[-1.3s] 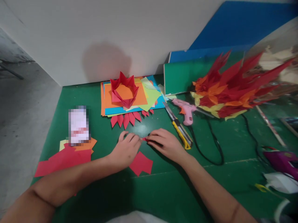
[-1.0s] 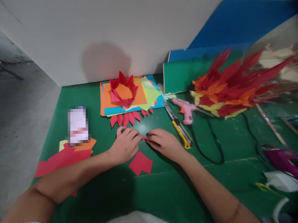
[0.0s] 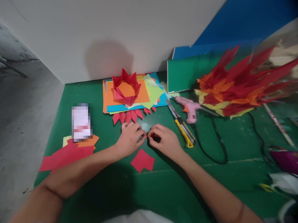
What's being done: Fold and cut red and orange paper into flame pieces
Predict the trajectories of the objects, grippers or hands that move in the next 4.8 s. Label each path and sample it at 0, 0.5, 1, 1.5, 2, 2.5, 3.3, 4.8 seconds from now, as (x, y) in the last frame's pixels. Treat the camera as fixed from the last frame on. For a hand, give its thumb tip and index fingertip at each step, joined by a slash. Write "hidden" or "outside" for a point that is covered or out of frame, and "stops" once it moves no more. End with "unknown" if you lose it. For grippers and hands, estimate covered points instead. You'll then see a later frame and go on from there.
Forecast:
small folded red paper petal: (146, 136) (147, 136) (146, 136) (147, 136) (150, 132) (149, 131) (151, 132) (157, 111)
left hand: (145, 135)/(143, 137) (145, 135)/(142, 136) (144, 136)/(142, 135) (144, 136)/(142, 137) (147, 132)/(146, 135) (145, 132)/(144, 138) (145, 132)/(143, 136) (146, 138)/(146, 142)
right hand: (150, 136)/(150, 138) (150, 136)/(150, 136) (150, 136)/(148, 136) (149, 136)/(148, 138) (153, 133)/(153, 135) (151, 132)/(150, 133) (149, 132)/(150, 133) (159, 113)/(155, 112)

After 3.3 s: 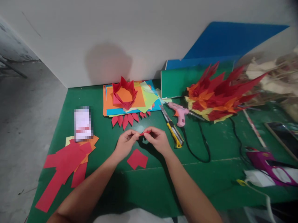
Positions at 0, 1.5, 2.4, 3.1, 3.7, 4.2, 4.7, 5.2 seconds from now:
small folded red paper petal: (145, 133) (152, 115) stops
red paper rectangle: (135, 160) (135, 160) (136, 149) (139, 148) (140, 146) (139, 136) stops
red paper rectangle: (142, 160) (142, 160) (142, 153) (144, 150) (144, 150) (145, 154) stops
left hand: (140, 133)/(139, 137) (141, 138)/(141, 142) (136, 141)/(138, 137) (134, 140)/(138, 141) (133, 142)/(141, 146) (141, 142)/(136, 133) (138, 138)/(139, 134) (140, 138)/(141, 138)
right hand: (144, 133)/(144, 135) (153, 117)/(150, 116) (139, 147)/(137, 135) (140, 145)/(140, 144) (144, 144)/(140, 142) (145, 133)/(143, 133) (144, 137)/(137, 137) (141, 138)/(142, 138)

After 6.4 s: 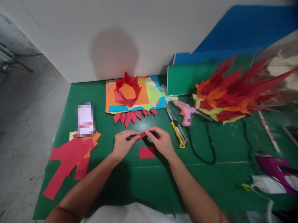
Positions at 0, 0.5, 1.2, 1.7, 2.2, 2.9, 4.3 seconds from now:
left hand: (141, 135)/(141, 135) (140, 136)/(143, 137) (141, 137)/(141, 142) (141, 138)/(140, 141) (138, 138)/(143, 136) (134, 148)/(139, 143) (134, 139)/(136, 133)

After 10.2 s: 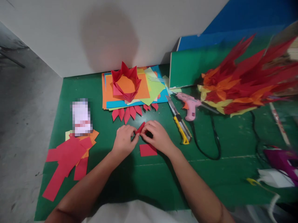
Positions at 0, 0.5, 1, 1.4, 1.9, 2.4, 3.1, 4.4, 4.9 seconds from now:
red paper rectangle: (141, 128) (142, 129) (142, 130) (142, 130) (143, 132) (146, 131) (147, 134) stops
left hand: (138, 133)/(136, 135) (137, 133)/(136, 134) (137, 133)/(136, 134) (137, 133)/(137, 134) (137, 132)/(138, 128) (135, 137)/(145, 131) (135, 137)/(144, 133) (134, 137)/(145, 131) (135, 138)/(145, 129)
right hand: (141, 132)/(144, 135) (143, 135)/(141, 136) (144, 136)/(141, 137) (144, 137)/(142, 139) (145, 132)/(139, 130) (148, 129)/(142, 125) (149, 127)/(145, 125) (152, 129)/(144, 131) (155, 128)/(144, 129)

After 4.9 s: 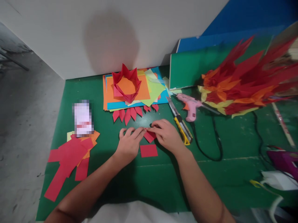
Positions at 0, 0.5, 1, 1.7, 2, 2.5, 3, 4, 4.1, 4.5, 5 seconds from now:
right hand: (156, 129)/(145, 130) (151, 129)/(146, 127) (149, 129)/(148, 130) (148, 130)/(146, 130) (148, 132)/(146, 132) (148, 133)/(145, 132) (148, 133)/(145, 133) (149, 133)/(146, 134) (149, 133)/(147, 134) (149, 133)/(147, 134) (155, 133)/(153, 136)

